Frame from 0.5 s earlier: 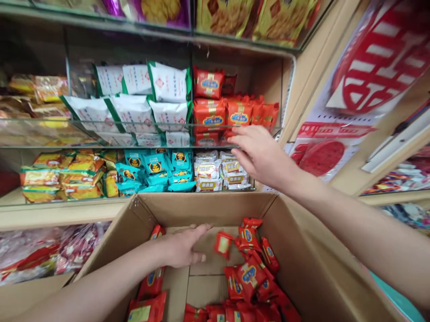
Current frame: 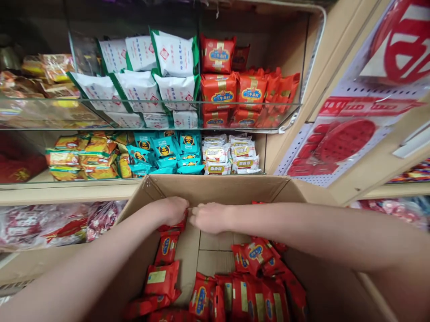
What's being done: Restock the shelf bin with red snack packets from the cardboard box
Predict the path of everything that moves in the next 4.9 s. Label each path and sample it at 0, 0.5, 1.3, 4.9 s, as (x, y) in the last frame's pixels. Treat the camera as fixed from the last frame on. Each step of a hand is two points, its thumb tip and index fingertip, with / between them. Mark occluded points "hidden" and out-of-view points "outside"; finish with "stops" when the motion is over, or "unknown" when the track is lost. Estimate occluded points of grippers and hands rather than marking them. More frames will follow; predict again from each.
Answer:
red snack packet: hidden hidden (203, 202) (237, 52)
right hand: (202, 226)/(195, 223) (184, 236)/(181, 214) (208, 202)/(205, 196) (232, 60)/(237, 56)

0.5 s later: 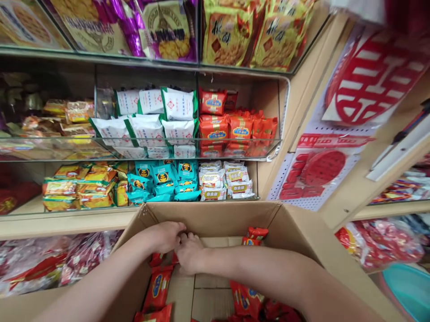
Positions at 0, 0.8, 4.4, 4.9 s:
red snack packet: hidden (203, 233) (229, 100) (231, 101)
right hand: (181, 272)/(178, 246) (207, 232)/(204, 226) (225, 105)/(229, 101) (229, 186)/(222, 179)

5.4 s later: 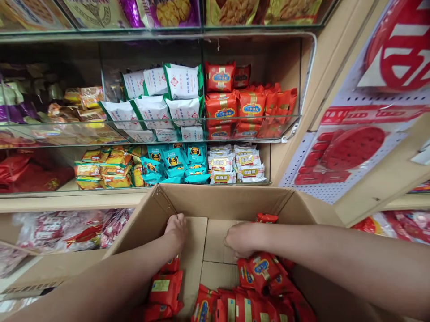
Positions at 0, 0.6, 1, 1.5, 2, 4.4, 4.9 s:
red snack packet: (187, 218) (210, 224) (212, 209) (212, 206) (255, 97) (239, 76) (240, 76)
left hand: (187, 238)/(186, 232) (207, 235)/(211, 216) (210, 212)/(213, 201) (216, 203)/(214, 190) (213, 213)/(215, 207) (193, 249)/(201, 229) unknown

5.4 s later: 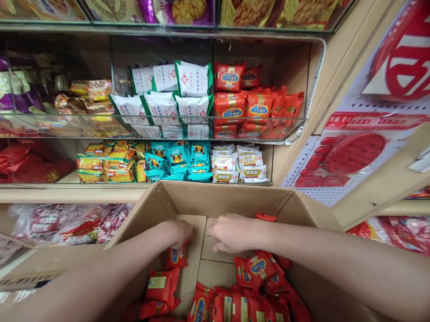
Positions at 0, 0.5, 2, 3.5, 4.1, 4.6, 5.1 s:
red snack packet: (176, 256) (214, 211) (260, 67) (251, 75) stops
red snack packet: hidden hidden hidden hidden hidden (207, 231) (226, 185)
red snack packet: (161, 284) (161, 284) hidden hidden hidden (186, 241) (199, 200)
left hand: (196, 245)/(190, 242) (211, 195)/(204, 202) unknown
right hand: (216, 250)/(216, 242) (223, 218)/(218, 206) (269, 67)/(270, 65) (260, 94)/(257, 86) (224, 239)/(225, 232) (221, 230)/(214, 211) (227, 188)/(226, 179)

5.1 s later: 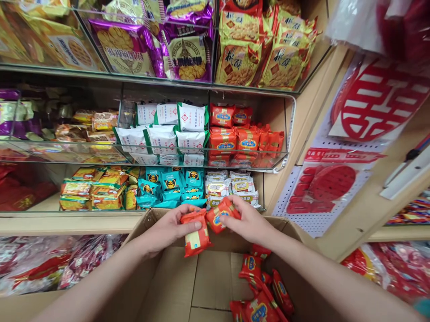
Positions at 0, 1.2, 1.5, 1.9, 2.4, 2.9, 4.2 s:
red snack packet: (222, 215) (242, 164) (252, 113) (241, 114) (241, 114) (244, 112) (244, 112)
red snack packet: (196, 234) (208, 231) (210, 237) (210, 243) (209, 243) (208, 223) (209, 219)
left hand: (204, 223)/(202, 214) (211, 225)/(211, 207) (213, 230)/(213, 213) (215, 239)/(215, 220) (217, 238)/(217, 220) (207, 219)/(207, 209) (209, 223)/(205, 207)
right hand: (223, 218)/(221, 207) (247, 173)/(249, 154) (256, 117)/(262, 107) (246, 118)/(248, 112) (245, 119)/(244, 118) (249, 134)/(242, 131) (216, 227)/(214, 192)

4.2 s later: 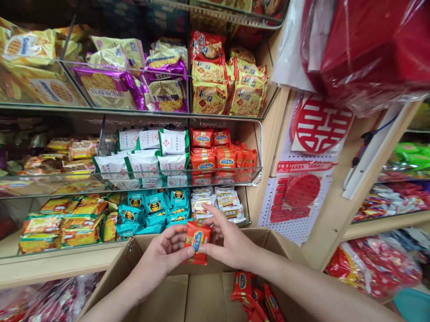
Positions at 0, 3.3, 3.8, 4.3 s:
red snack packet: (198, 241) (223, 136) stops
right hand: (202, 250)/(199, 213) outside unknown

